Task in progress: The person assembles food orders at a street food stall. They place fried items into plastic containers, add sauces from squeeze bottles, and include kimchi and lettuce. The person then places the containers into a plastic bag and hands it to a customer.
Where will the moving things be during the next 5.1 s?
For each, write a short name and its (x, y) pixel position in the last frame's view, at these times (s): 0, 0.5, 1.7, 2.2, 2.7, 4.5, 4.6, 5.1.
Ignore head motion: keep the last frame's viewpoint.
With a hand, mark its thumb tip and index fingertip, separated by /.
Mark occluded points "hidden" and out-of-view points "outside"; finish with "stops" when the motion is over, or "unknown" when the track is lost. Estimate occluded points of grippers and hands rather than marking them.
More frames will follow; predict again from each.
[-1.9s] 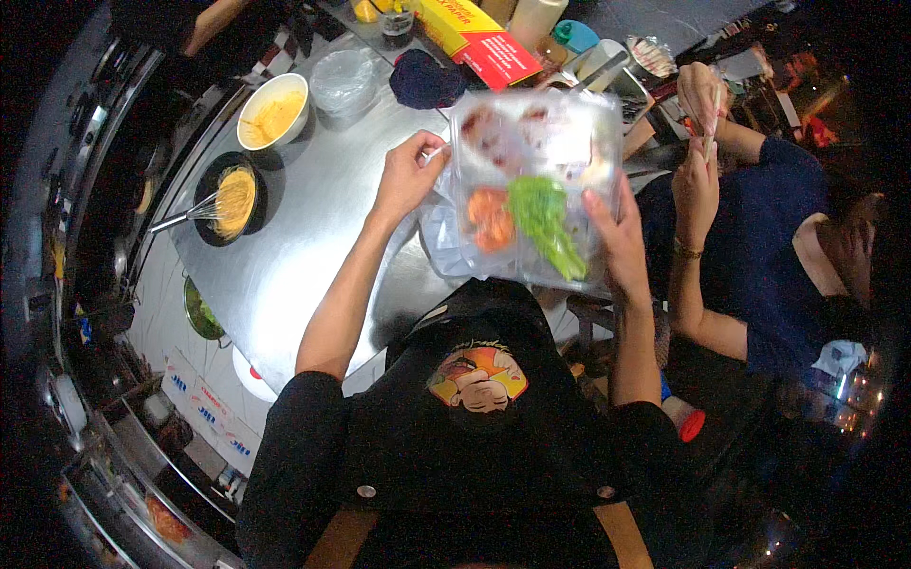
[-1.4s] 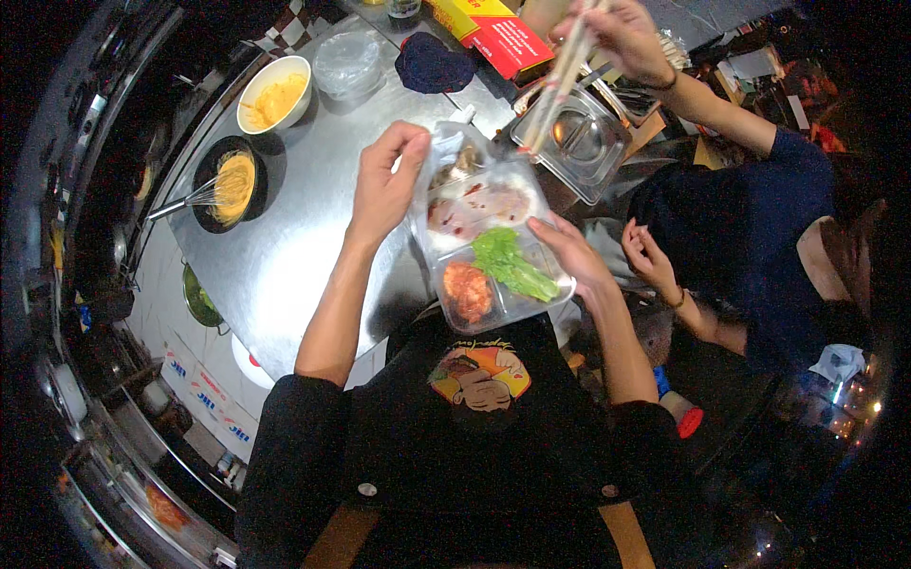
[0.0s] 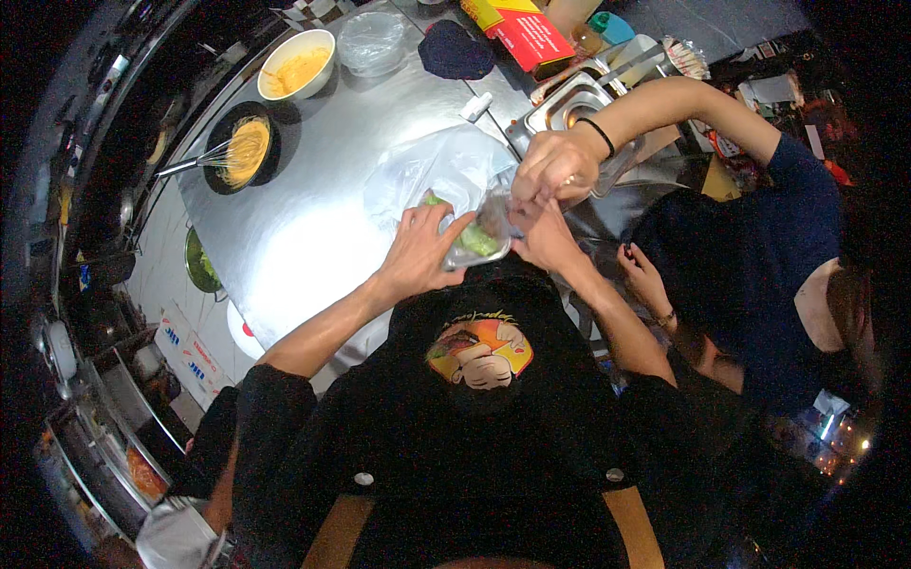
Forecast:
clear plastic food container with lettuce and kimchi: (470, 230) (476, 197) (465, 215) (447, 192) (447, 192) hidden hidden hidden
white plastic bag: (434, 174) (424, 170) (423, 199) (421, 186) (438, 133) (445, 182) stops
small white order label: (477, 107) (477, 107) (477, 107) (477, 107) (477, 107) (334, 97) (320, 134) (381, 218)
left hand: (459, 274)/(471, 210) (466, 228)/(467, 188) (443, 222)/(444, 198) (447, 51)/(444, 31) (368, 49)/(369, 41) (352, 97)/(351, 89) (336, 137)/(333, 127) (396, 215)/(377, 203)
right hand: (505, 244)/(502, 214) (481, 284)/(472, 268) (504, 289)/(485, 265) (490, 300)/(483, 275) (487, 261)/(491, 244) (531, 258)/(527, 235) (513, 271)/(506, 244) (470, 247)/(460, 211)

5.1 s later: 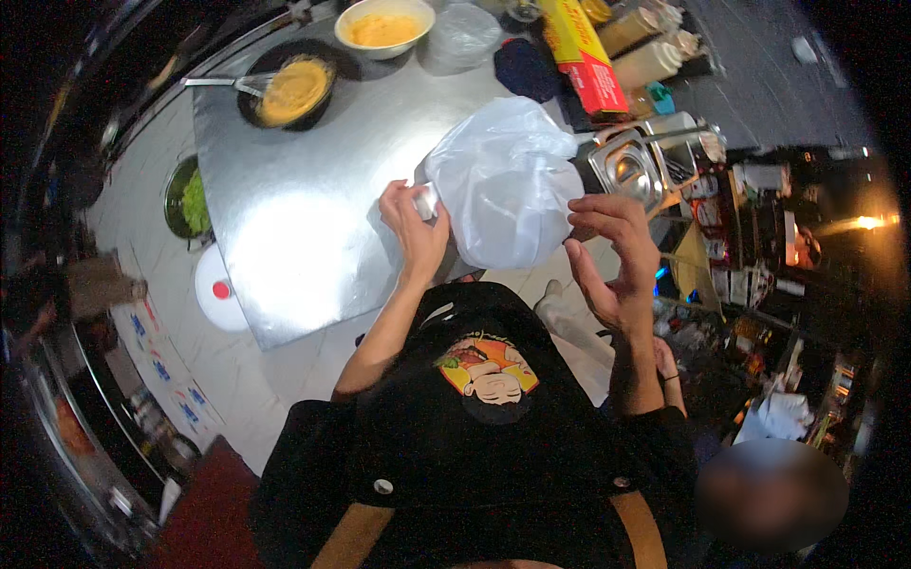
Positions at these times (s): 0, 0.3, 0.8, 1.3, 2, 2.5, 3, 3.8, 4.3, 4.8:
white plastic bag: (504, 182) (496, 173) (496, 191) (490, 181) (478, 190) (488, 184) (476, 186) (472, 193) (477, 188) (476, 183)
small white order label: (426, 202) (437, 203) (497, 245) stops
left hand: (438, 203)/(426, 186) (428, 186)/(440, 168) (497, 101)/(493, 89) (484, 125)/(487, 109) (490, 181)/(495, 171) (443, 168)/(450, 157) (456, 167)/(454, 164) (497, 130)/(500, 138) (488, 117)/(501, 122) (504, 123)/(495, 120)
right hand: (565, 248)/(575, 216) (514, 200)/(549, 174) (616, 179)/(607, 171) (527, 168)/(522, 121) (520, 155)/(514, 154) (568, 141)/(563, 147) (543, 129)/(543, 139) (513, 110)/(525, 127) (519, 115)/(530, 117) (529, 131)/(525, 119)

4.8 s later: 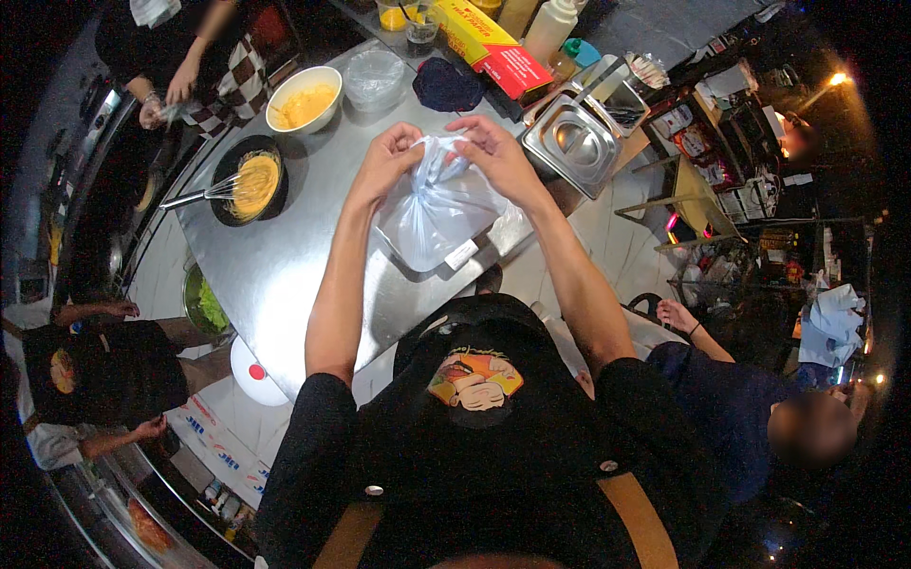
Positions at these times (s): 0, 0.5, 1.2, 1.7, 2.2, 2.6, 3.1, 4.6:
white plastic bag: (438, 206) (436, 207) (417, 194) (763, 157) (739, 195) (749, 166) (763, 132) (785, 142)
small white order label: (461, 255) (461, 255) (465, 236) (786, 221) (722, 222) (725, 171) (743, 137) (774, 144)
left hand: (433, 145)/(424, 146) (425, 149)/(423, 152) (337, 198)/(353, 187) (463, 117)/(487, 116) (694, 158)/(699, 169) (740, 155)/(741, 164) (757, 121)/(758, 131) (655, 95)/(641, 101)
right hand: (454, 143)/(448, 133) (442, 155)/(435, 137) (409, 158)/(412, 180) (777, 33)/(736, 59) (790, 156)/(776, 162) (766, 145)/(759, 146) (779, 127)/(776, 130) (803, 135)/(801, 137)

